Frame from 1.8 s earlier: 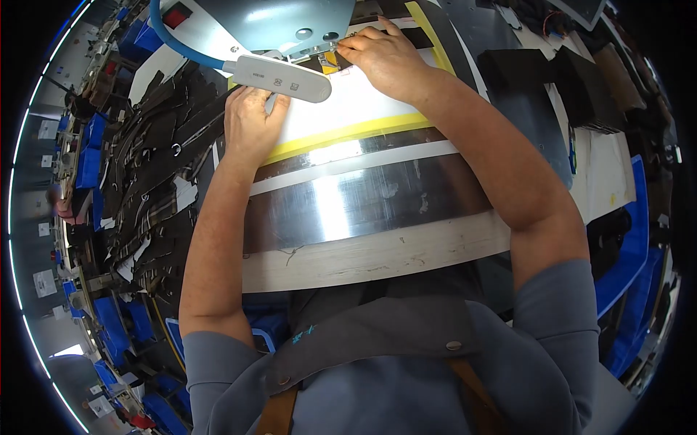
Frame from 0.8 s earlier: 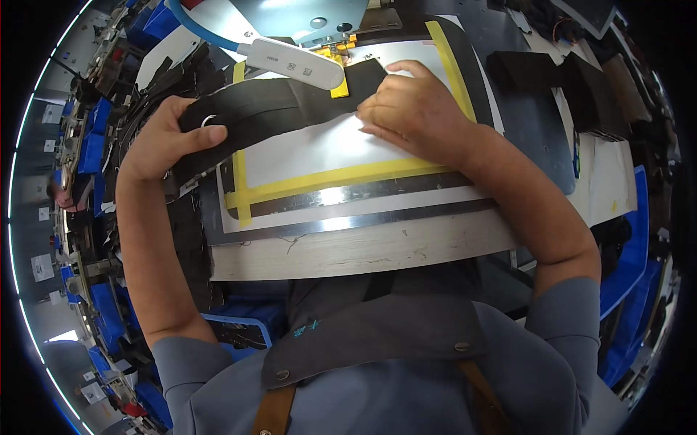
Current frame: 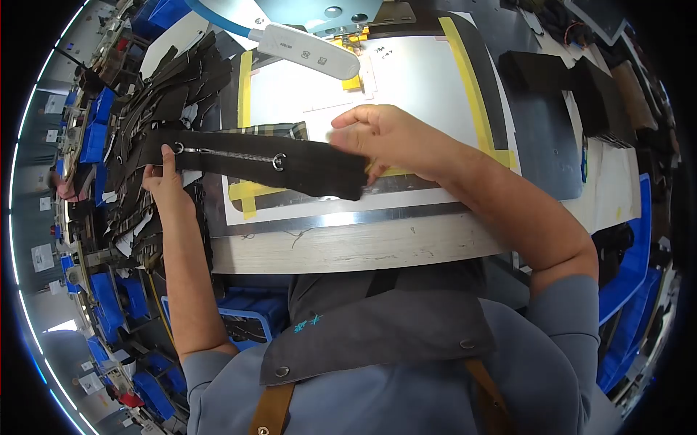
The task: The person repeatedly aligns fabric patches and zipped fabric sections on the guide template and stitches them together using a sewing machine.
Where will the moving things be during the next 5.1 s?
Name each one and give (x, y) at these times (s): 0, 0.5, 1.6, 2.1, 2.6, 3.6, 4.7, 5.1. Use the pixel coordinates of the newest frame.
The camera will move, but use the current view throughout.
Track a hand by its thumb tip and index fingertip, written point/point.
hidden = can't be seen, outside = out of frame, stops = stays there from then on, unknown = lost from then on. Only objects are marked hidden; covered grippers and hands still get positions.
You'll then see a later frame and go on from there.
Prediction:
black zippered fabric strip with plaid lining: (223, 154) (257, 144) (247, 99) (249, 103) (249, 103) (238, 113) (243, 110) (227, 119)
left hand: (166, 145)/(152, 152) (294, 163)/(273, 142) (323, 86)/(328, 64) (328, 91)/(335, 70) (328, 90)/(335, 74) (321, 92)/(321, 77) (355, 58)/(343, 50) (321, 67)/(313, 65)
right hand: (339, 131)/(334, 126) (355, 151)/(361, 139) (370, 78)/(368, 67) (370, 76)/(368, 64) (372, 77)/(367, 65) (384, 87)/(369, 72) (388, 87)/(375, 73) (389, 86)/(375, 72)

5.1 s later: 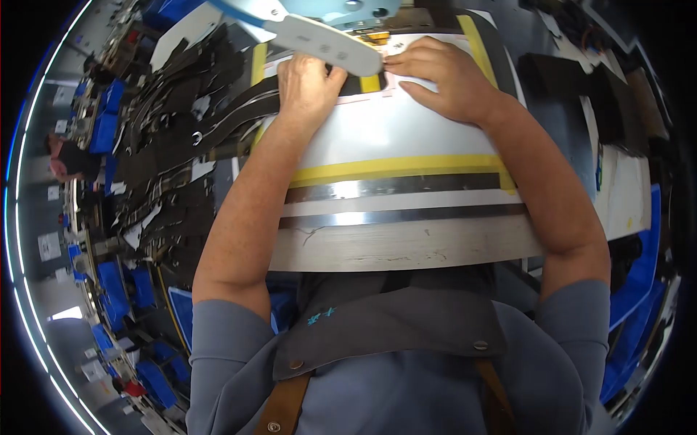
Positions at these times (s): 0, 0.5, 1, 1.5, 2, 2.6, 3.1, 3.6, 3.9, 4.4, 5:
black zippered fabric strip with plaid lining: (240, 113) (228, 120) (223, 108) (314, 146) (320, 122) (327, 111) (370, 125) (382, 129) (386, 125) (372, 127) (377, 128)
left hand: (338, 62)/(329, 60) (218, 145)/(213, 117) (189, 140)/(185, 85) (295, 190)/(282, 103) (410, 152)/(419, 137) (421, 145)/(443, 113) (370, 69)/(361, 50) (377, 54)/(361, 47) (366, 55)/(359, 55) (338, 64)/(338, 56) (354, 83)/(370, 63)
right hand: (407, 84)/(394, 69) (395, 100)/(384, 88) (321, 281)/(291, 215) (390, 210)/(369, 152) (517, 81)/(483, 74) (470, 43)/(445, 19) (422, 65)/(384, 58) (415, 74)/(388, 59) (403, 85)/(389, 61) (397, 86)/(387, 66) (396, 89)/(388, 69)

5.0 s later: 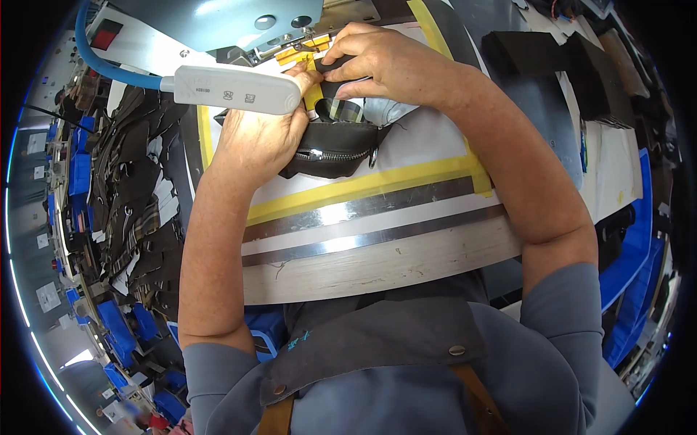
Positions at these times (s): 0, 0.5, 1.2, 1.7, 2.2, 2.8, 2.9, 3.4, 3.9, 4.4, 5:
black zippered fabric strip with plaid lining: (329, 147) (323, 149) (328, 147) (329, 143) (323, 117) (325, 105) (322, 103) (307, 128) (311, 158) (405, 224) (641, 192)
left hand: (294, 102)/(310, 75) (289, 115)/(319, 97) (297, 114)/(326, 95) (297, 115)/(326, 94) (289, 100)/(304, 80) (296, 119)/(300, 93) (289, 117)/(294, 92) (226, 104)/(211, 92) (248, 145)/(229, 112) (325, 269)/(331, 189) (220, 219)/(210, 188)
right hand: (343, 99)/(332, 77) (342, 97)/(332, 76) (348, 97)/(339, 76) (348, 94)/(338, 72) (339, 72)/(332, 52) (333, 56)/(323, 38) (336, 55)/(325, 37) (361, 71)/(343, 34) (390, 92)/(359, 72) (482, 181)/(465, 105) unknown

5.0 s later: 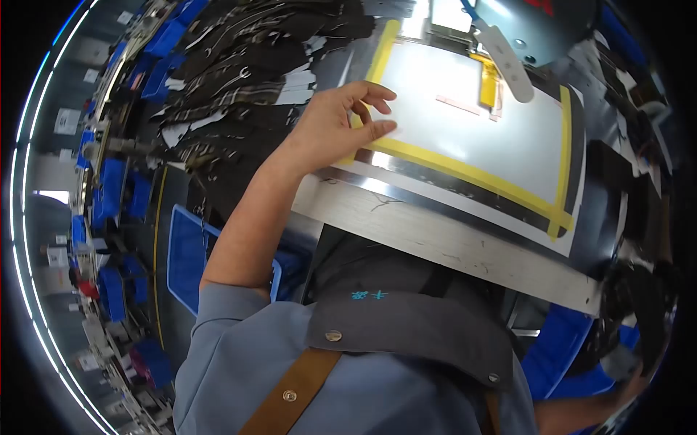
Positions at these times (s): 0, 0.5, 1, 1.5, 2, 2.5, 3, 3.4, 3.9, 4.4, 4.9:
black zippered fabric strip with plaid lining: hidden (242, 64) (348, 111) (322, 95) (363, 111) (211, 40) (320, 89) (299, 93) (399, 95) (402, 81) (406, 75)
left hand: (387, 127)/(389, 101) (248, 76)/(227, 69) (350, 121)/(340, 103) (458, 159)/(463, 122) (346, 102)/(320, 85) (218, 26)/(225, 21) (318, 72)/(322, 83) (443, 131)/(431, 102) (454, 107)/(436, 81) (442, 83)/(447, 70) (450, 83)/(456, 71)

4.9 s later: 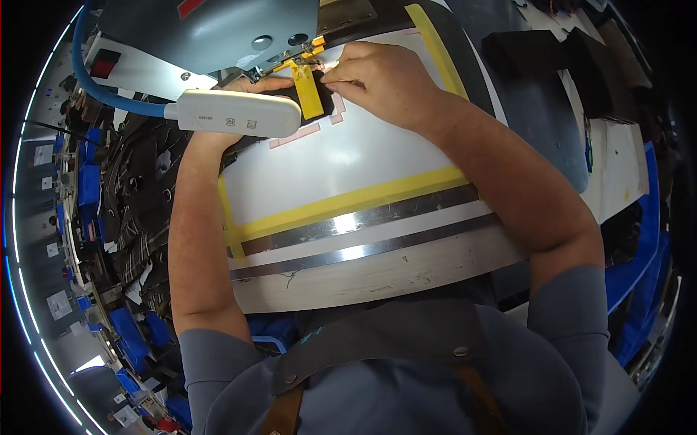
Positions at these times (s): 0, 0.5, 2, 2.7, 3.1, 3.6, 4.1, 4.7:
black zippered fabric strip with plaid lining: (231, 147) (238, 146) (199, 171) (197, 171) (197, 172) (204, 167) (191, 171) (193, 180)
left hand: (283, 108)/(283, 88) (283, 109)/(282, 87) (299, 117)/(297, 97) (288, 116)/(291, 103) (294, 103)/(291, 97) (307, 73)/(300, 79) (266, 103)/(259, 97) (278, 120)/(272, 112)
right hand: (335, 90)/(333, 80) (336, 97)/(334, 82) (350, 101)/(338, 91) (349, 103)/(340, 91) (349, 104)/(341, 94) (396, 81)/(401, 70) (516, 69)/(527, 57) (521, 62)/(531, 69)

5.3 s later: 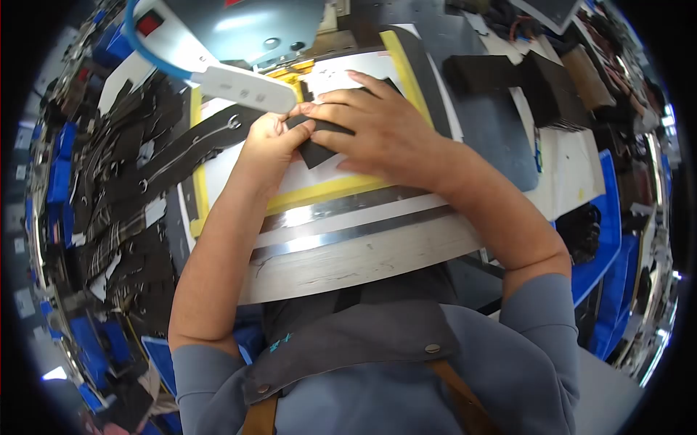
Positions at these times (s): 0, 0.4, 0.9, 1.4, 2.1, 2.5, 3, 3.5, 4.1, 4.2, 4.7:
black zippered fabric strip with plaid lining: (191, 147) (191, 149) (197, 146) (196, 147) (196, 144) (196, 144) (193, 147) (191, 143) (179, 132) (178, 133) (161, 142)
black rectangular fabric patch: (343, 125) (338, 93) (341, 88) (340, 86) (345, 85) (345, 88) (350, 83) (350, 80) (342, 57) stops
left hand: (314, 123)/(315, 112) (288, 125)/(286, 94) (292, 125)/(303, 98) (291, 128)/(303, 102) (293, 131)/(304, 106) (295, 134)/(306, 108) (297, 130)/(309, 103) (297, 125)/(306, 98) (287, 124)/(291, 93) (284, 122)/(288, 94) (231, 95)/(221, 89)
right hand: (338, 151)/(329, 138) (342, 102)/(321, 95) (342, 93)/(322, 93) (336, 95)/(314, 91) (327, 94)/(309, 86) (330, 94)/(308, 86) (335, 91)/(313, 83) (338, 84)/(318, 84) (334, 61)/(309, 63) (335, 60)/(309, 62) (338, 64)/(311, 56)

